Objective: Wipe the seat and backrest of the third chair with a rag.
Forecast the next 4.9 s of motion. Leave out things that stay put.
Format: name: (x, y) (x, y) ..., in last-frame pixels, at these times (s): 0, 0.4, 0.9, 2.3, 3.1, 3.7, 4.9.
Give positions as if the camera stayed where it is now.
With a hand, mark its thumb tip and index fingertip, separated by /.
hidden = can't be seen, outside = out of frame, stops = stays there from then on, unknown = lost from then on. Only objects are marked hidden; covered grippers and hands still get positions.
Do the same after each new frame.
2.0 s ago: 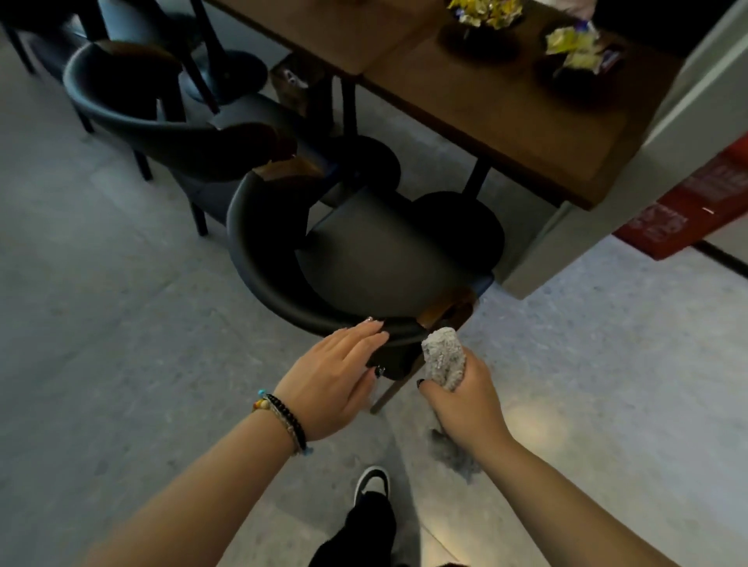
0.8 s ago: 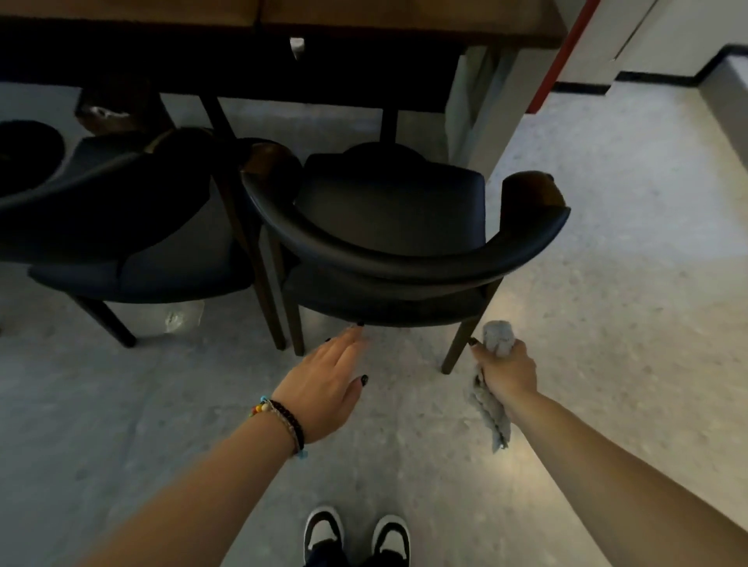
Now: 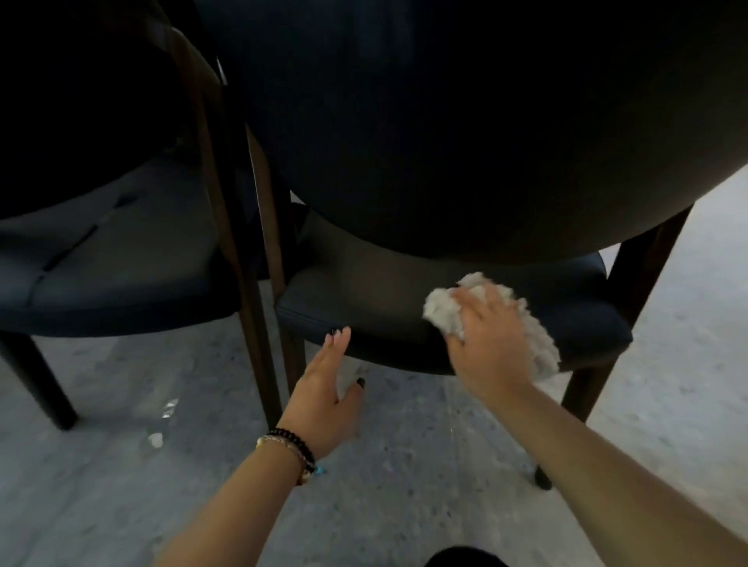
light grey rag: (489, 318) (470, 323) (456, 322) (390, 333) (488, 325) (555, 348) (413, 384)
left hand: (363, 381)/(349, 324) (359, 372)/(342, 311) (295, 330)/(275, 304) (298, 271)/(301, 267) (394, 341)/(395, 286) stops
right hand: (450, 327)/(455, 292) (431, 349)/(435, 302) (420, 349)/(417, 301) (376, 356)/(341, 330) (473, 348)/(456, 305) (549, 357)/(576, 327) (439, 368)/(424, 361)

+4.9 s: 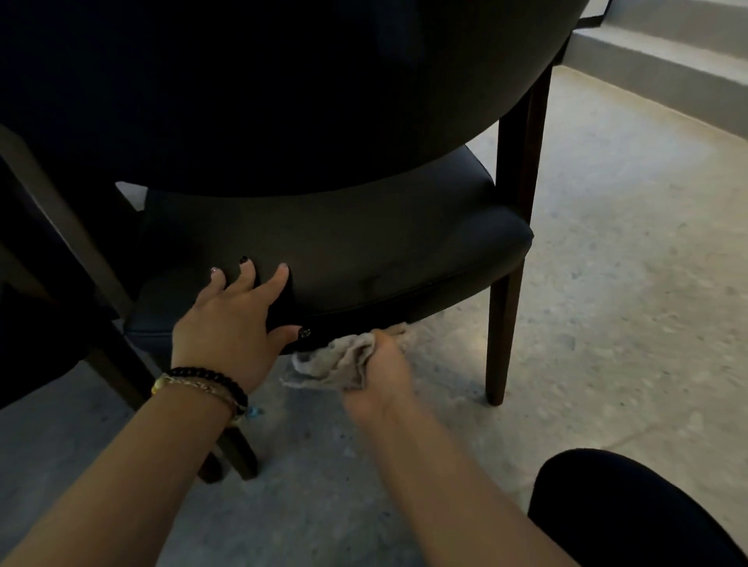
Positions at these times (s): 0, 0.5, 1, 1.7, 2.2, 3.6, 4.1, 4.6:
light grey rag: (339, 361) (441, 242) (430, 257) (366, 300) (415, 307) (340, 381) (372, 373) (461, 379)
black padded wooden chair: (325, 192) (325, 192) (325, 192) (325, 192) (325, 192) (318, 195) (330, 189) (384, 196)
left hand: (296, 320)/(282, 257) (282, 314)/(278, 254) (274, 325)/(259, 262) (190, 318)/(181, 273) (202, 341)/(185, 281) (84, 235)/(91, 225) (103, 244)/(122, 239) (176, 283)/(148, 245)
right hand: (362, 334)/(344, 331) (418, 249)/(437, 218) (429, 279)/(419, 242) (331, 311)/(315, 298) (426, 352)/(384, 348) (325, 301)/(327, 334) (353, 294)/(352, 297) (440, 296)/(429, 305)

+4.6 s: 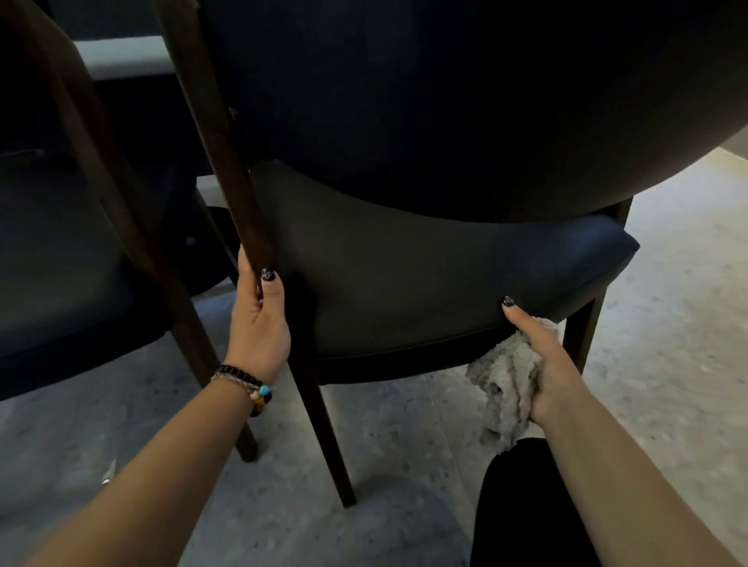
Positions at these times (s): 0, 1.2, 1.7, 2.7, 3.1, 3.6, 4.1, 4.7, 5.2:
light grey rag: (510, 383) (300, 376) (212, 257) (260, 277) (202, 231) (253, 291) (268, 338) (378, 355) (349, 372)
left hand: (275, 270)/(251, 237) (276, 362)/(277, 318) (200, 259)/(181, 230) (257, 281)/(271, 262) (214, 235)/(216, 202) (250, 331)/(266, 276) (213, 283)/(180, 278) (300, 309)/(296, 316) (310, 295)/(352, 313)
right hand: (498, 306)/(481, 314) (295, 299)/(287, 301) (300, 276)/(297, 258) (310, 267)/(297, 263) (315, 262)/(295, 258) (341, 244)/(320, 226) (307, 287)/(297, 279) (420, 291)/(421, 276) (347, 397)/(327, 375)

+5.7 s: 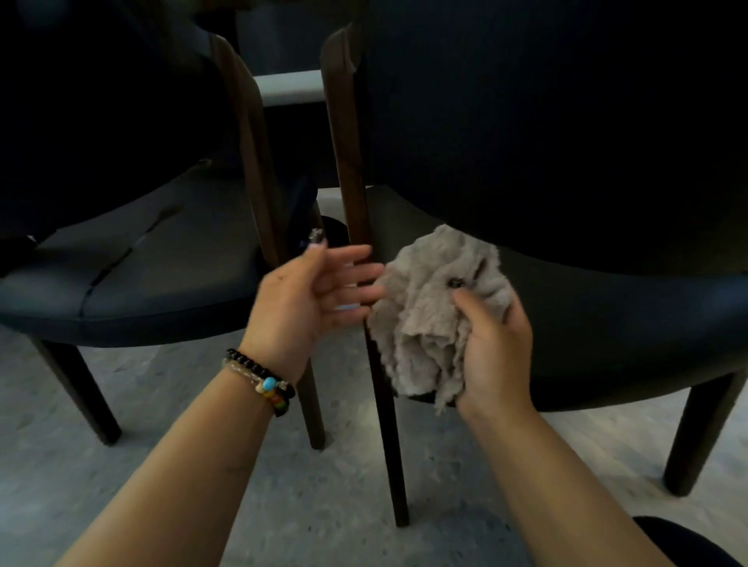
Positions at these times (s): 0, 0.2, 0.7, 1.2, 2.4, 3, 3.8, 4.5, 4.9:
light grey rag: (439, 313) (378, 286) (361, 245) (385, 262) (378, 238) (389, 288) (696, 344) (645, 293) (589, 257)
black padded wooden chair: (561, 260) (561, 260) (561, 260) (561, 260) (561, 260) (561, 260) (561, 260) (550, 253) (518, 229)
left hand: (318, 242)/(362, 251) (283, 259)/(305, 257) (263, 249)/(284, 241) (264, 256)/(282, 247) (328, 246)/(335, 233) (311, 245)/(321, 227) (508, 268)/(413, 219) (459, 131)/(415, 166) (408, 98)/(389, 150)
right hand: (450, 288)/(464, 258) (371, 277)/(396, 229) (333, 236)/(352, 199) (339, 298)/(334, 283) (390, 188)/(369, 187) (379, 276)/(375, 265) outside/(723, 281) outside/(666, 196) (704, 147)/(612, 175)

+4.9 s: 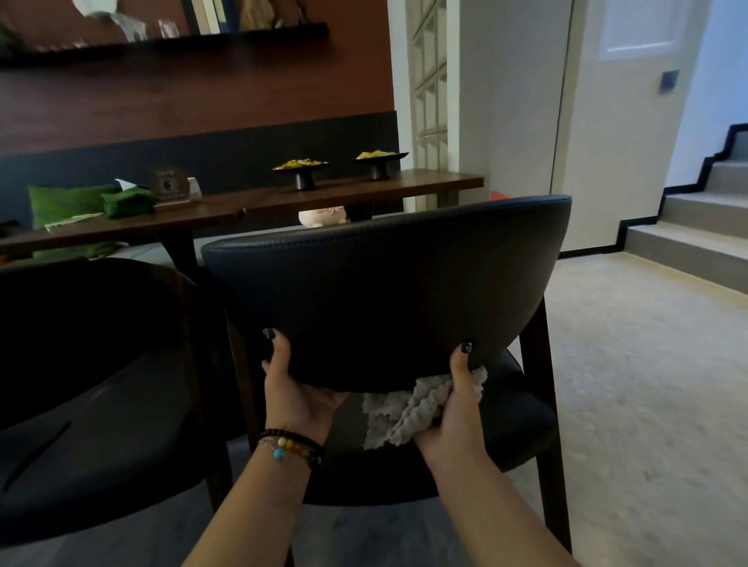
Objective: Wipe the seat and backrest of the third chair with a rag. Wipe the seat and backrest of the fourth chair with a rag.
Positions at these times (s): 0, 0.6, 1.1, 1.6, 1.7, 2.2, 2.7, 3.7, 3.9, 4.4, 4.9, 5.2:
light grey rag: (415, 409) (577, 368) (542, 277) (413, 309) (407, 308) (283, 313) (439, 287) (360, 207) (379, 224) outside hidden outside
black padded wooden chair: (392, 380) (379, 385) (415, 375) stops
left hand: (281, 328)/(286, 341) (287, 342)/(290, 339) (288, 339)/(295, 341) (291, 370)/(317, 364) (266, 377)/(305, 375) (241, 409)/(296, 399) (256, 349)/(224, 319) (274, 224)/(287, 188) (279, 221)/(281, 174) outside unknown
right hand: (447, 345)/(428, 348) (590, 317)/(572, 327) (518, 270)/(568, 225) (354, 345)/(340, 305) (351, 343)/(331, 306) (251, 362)/(226, 326) (402, 330)/(375, 289) (332, 212)/(345, 234) (355, 221)/(365, 238) outside outside outside

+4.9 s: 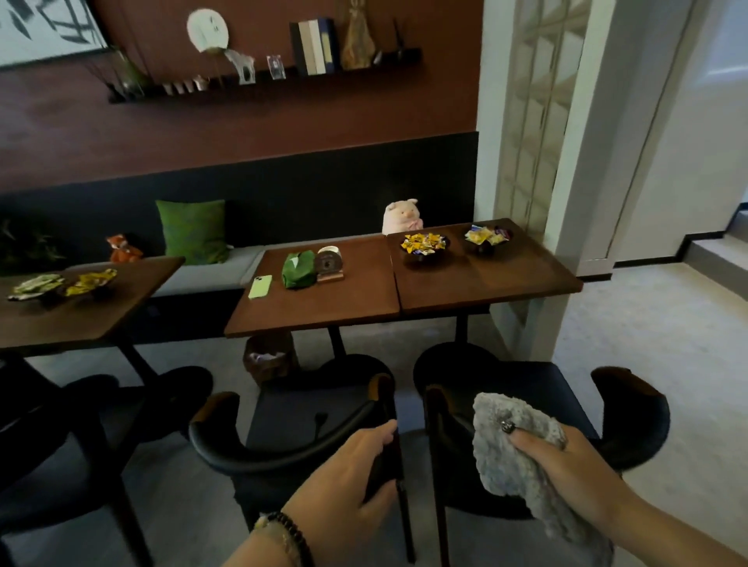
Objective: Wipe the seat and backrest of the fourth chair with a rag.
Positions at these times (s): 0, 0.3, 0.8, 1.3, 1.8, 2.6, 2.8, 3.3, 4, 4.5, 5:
light grey rag: (522, 458) (416, 422) (382, 367) (375, 387) (382, 387) (370, 376) (382, 380) (367, 382) (354, 406) (353, 417) (315, 433)
left hand: (401, 477)/(402, 411) (291, 434)/(303, 386) (342, 400)/(336, 374) (332, 381)/(339, 390) (327, 390)/(337, 400) (356, 414)/(364, 421) (354, 421)/(359, 426) (339, 433)/(344, 435) (309, 439)/(306, 449) (295, 448)/(309, 440) (251, 445)/(262, 448)
right hand: (504, 431)/(491, 424) (408, 402)/(400, 395) (375, 358)/(377, 340) (362, 402)/(363, 387) (356, 408)/(363, 405) (363, 373)/(369, 376) (360, 397)/(368, 394) (361, 385)/(366, 376) (343, 410)/(352, 401) (332, 418)/(346, 411) (291, 432)/(308, 439)

